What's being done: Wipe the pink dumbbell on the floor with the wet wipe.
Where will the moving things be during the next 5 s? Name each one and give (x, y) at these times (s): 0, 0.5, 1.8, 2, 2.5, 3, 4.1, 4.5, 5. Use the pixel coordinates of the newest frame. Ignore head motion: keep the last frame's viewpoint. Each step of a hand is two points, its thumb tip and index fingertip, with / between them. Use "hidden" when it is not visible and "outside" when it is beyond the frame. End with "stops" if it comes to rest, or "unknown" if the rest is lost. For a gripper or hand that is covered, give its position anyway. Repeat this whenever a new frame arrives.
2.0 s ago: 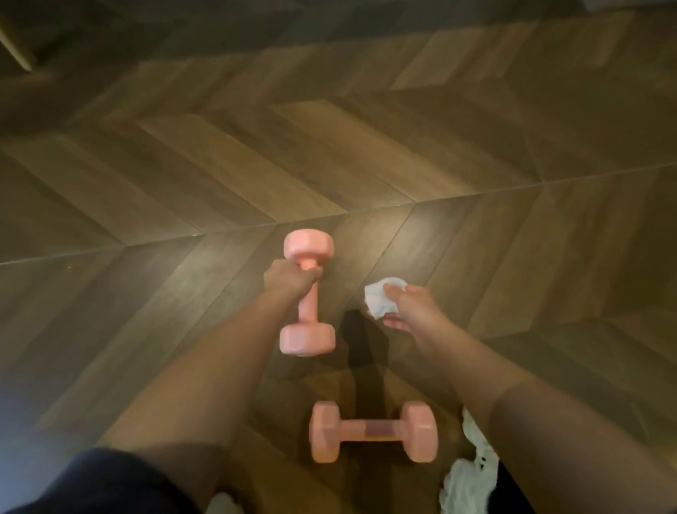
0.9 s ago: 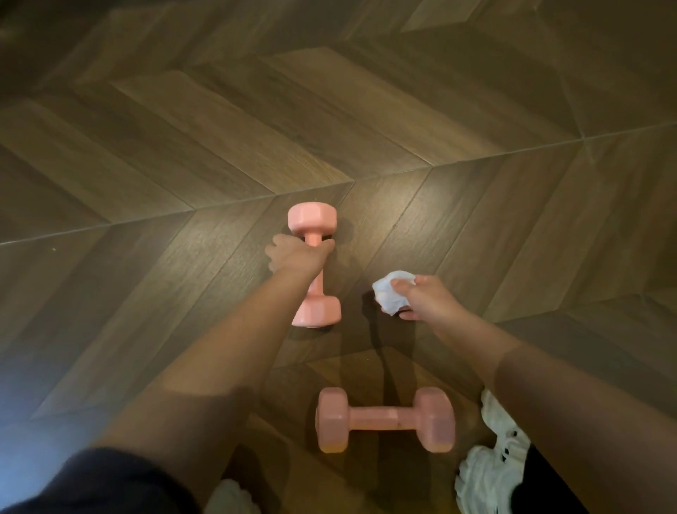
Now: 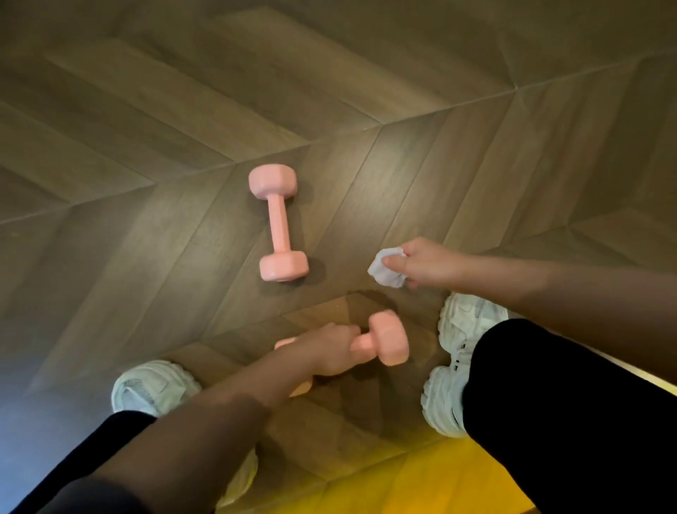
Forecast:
pink dumbbell: (343, 351) (119, 509) outside outside hidden outside hidden (85, 445) hidden
white wet wipe: (386, 268) hidden hidden hidden hidden hidden hidden (476, 386) hidden

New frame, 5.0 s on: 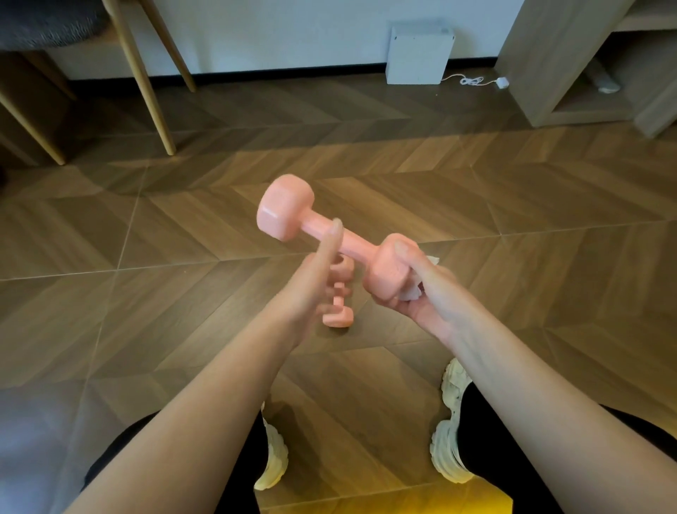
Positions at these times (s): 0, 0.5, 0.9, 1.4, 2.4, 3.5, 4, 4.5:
pink dumbbell: (338, 238) (287, 256) (280, 255) (298, 252) (288, 254) stops
white wet wipe: (418, 278) (380, 269) (343, 276) (372, 271) (359, 272) (357, 277) (369, 272) (352, 277)
left hand: (342, 215)/(355, 268) (296, 219)/(286, 241) (290, 219)/(278, 239) (310, 214)/(295, 239) (299, 218)/(286, 239) (299, 215)/(287, 238) (296, 215)/(286, 238) (291, 219)/(284, 241)
right hand: (391, 248)/(382, 255) (338, 287)/(339, 257) (356, 277)/(340, 237) (348, 272)/(337, 269) (343, 264)/(336, 265) (335, 275)/(334, 263) (353, 260)/(334, 263) (337, 281)/(343, 255)

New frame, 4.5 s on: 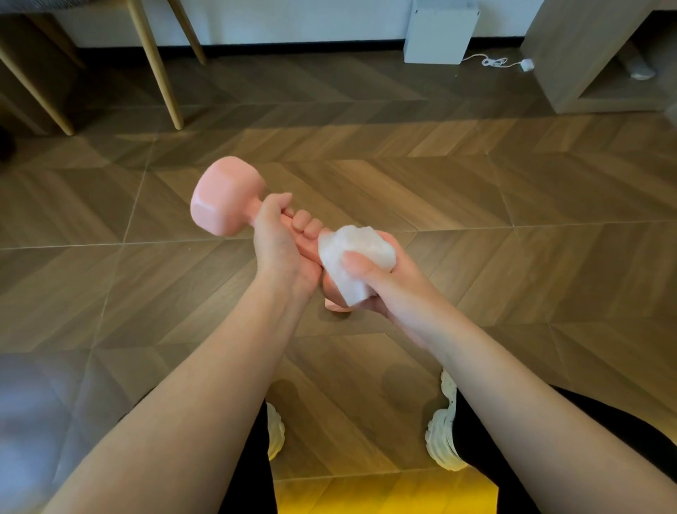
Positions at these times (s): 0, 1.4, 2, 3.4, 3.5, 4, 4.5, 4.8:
white wet wipe: (355, 260) (367, 255) (364, 248) (355, 268) (362, 253) (370, 245) (353, 266) (353, 269)
right hand: (339, 262)/(347, 237) (350, 251)/(331, 251) (346, 234)/(335, 242) (338, 268)/(342, 243) (346, 243)/(334, 243) (364, 234)/(344, 237) (328, 277)/(348, 233) (334, 278)/(348, 231)

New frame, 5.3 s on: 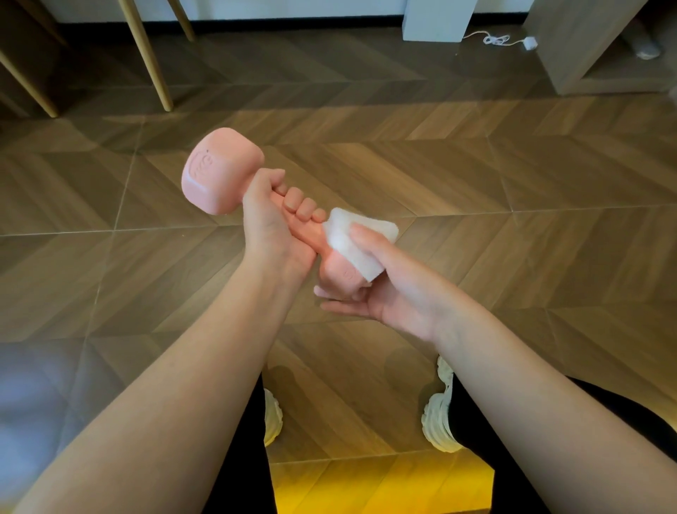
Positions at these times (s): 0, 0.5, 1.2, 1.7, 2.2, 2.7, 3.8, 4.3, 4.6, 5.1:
white wet wipe: (358, 241) (362, 238) (348, 251) (354, 250) (370, 243) (368, 241) (362, 245) (369, 242) (358, 252) (343, 274)
left hand: (288, 177)/(277, 196) (291, 176)/(277, 197) (294, 175)/(281, 195) (297, 176)/(284, 195) (303, 175)/(290, 194) (291, 174)/(282, 196) (293, 169)/(284, 192) (286, 171)/(279, 195) (288, 173)/(279, 199) (286, 179)/(278, 204)
right hand: (340, 233)/(325, 239) (347, 223)/(326, 235) (328, 245)/(337, 230) (335, 243)/(340, 229) (358, 232)/(326, 244) (360, 229)/(334, 237) (361, 239)/(338, 226) (364, 224)/(327, 243) (351, 236)/(317, 257) (324, 267)/(330, 243)

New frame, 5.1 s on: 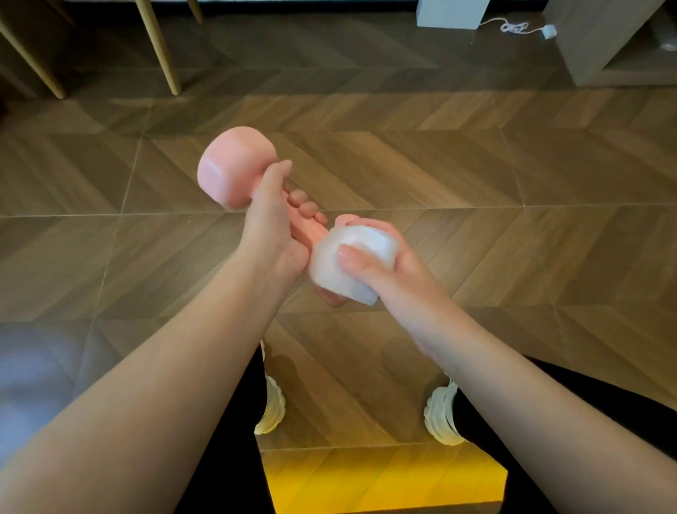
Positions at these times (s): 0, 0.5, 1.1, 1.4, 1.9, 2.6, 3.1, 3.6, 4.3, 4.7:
white wet wipe: (352, 262) (356, 258) (349, 268) (362, 253) (351, 266) (364, 241) (372, 244) (378, 249) (360, 249) (372, 251)
right hand: (333, 254)/(340, 230) (345, 257)/(341, 218) (334, 274)/(338, 221) (346, 251)/(344, 223) (333, 276)/(341, 223) (357, 234)/(339, 236) (366, 237)/(343, 241) (363, 245)/(342, 239) (348, 234)/(344, 240) (365, 240)/(337, 242)

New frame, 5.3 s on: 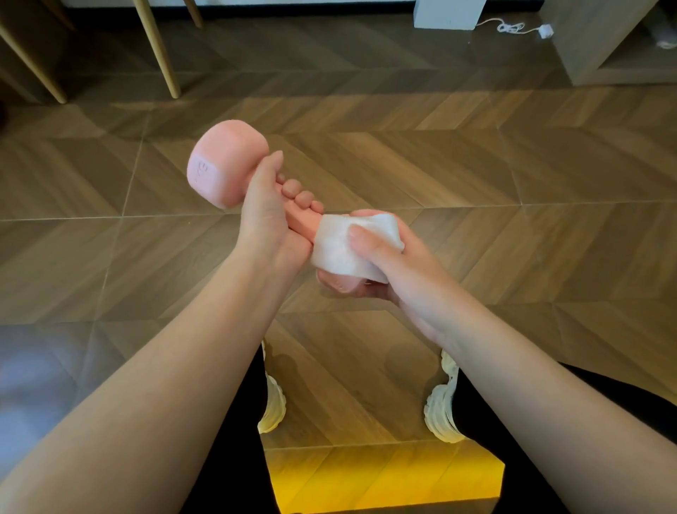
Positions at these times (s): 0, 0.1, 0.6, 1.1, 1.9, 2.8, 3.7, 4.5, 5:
pink dumbbell: (289, 213) (289, 213) (291, 212) (297, 215) (326, 214) (339, 223) (343, 225) (338, 226) (341, 218)
white wet wipe: (355, 246) (360, 246) (361, 256) (363, 252) (358, 271) (364, 267) (368, 268) stops
left hand: (287, 154)/(280, 180) (284, 155)/(279, 180) (282, 149)/(281, 179) (298, 148)/(290, 181) (308, 126)/(339, 176) (305, 125)/(364, 191) (305, 119)/(371, 196) (277, 119)/(377, 183) (331, 116)/(371, 187)
right hand: (347, 236)/(346, 220) (348, 238)/(345, 218) (353, 252)/(345, 219) (352, 240)/(334, 254) (351, 263)/(335, 260) (352, 262)/(349, 263) (350, 265)/(342, 265) (349, 267)/(343, 270) (356, 262)/(356, 269)

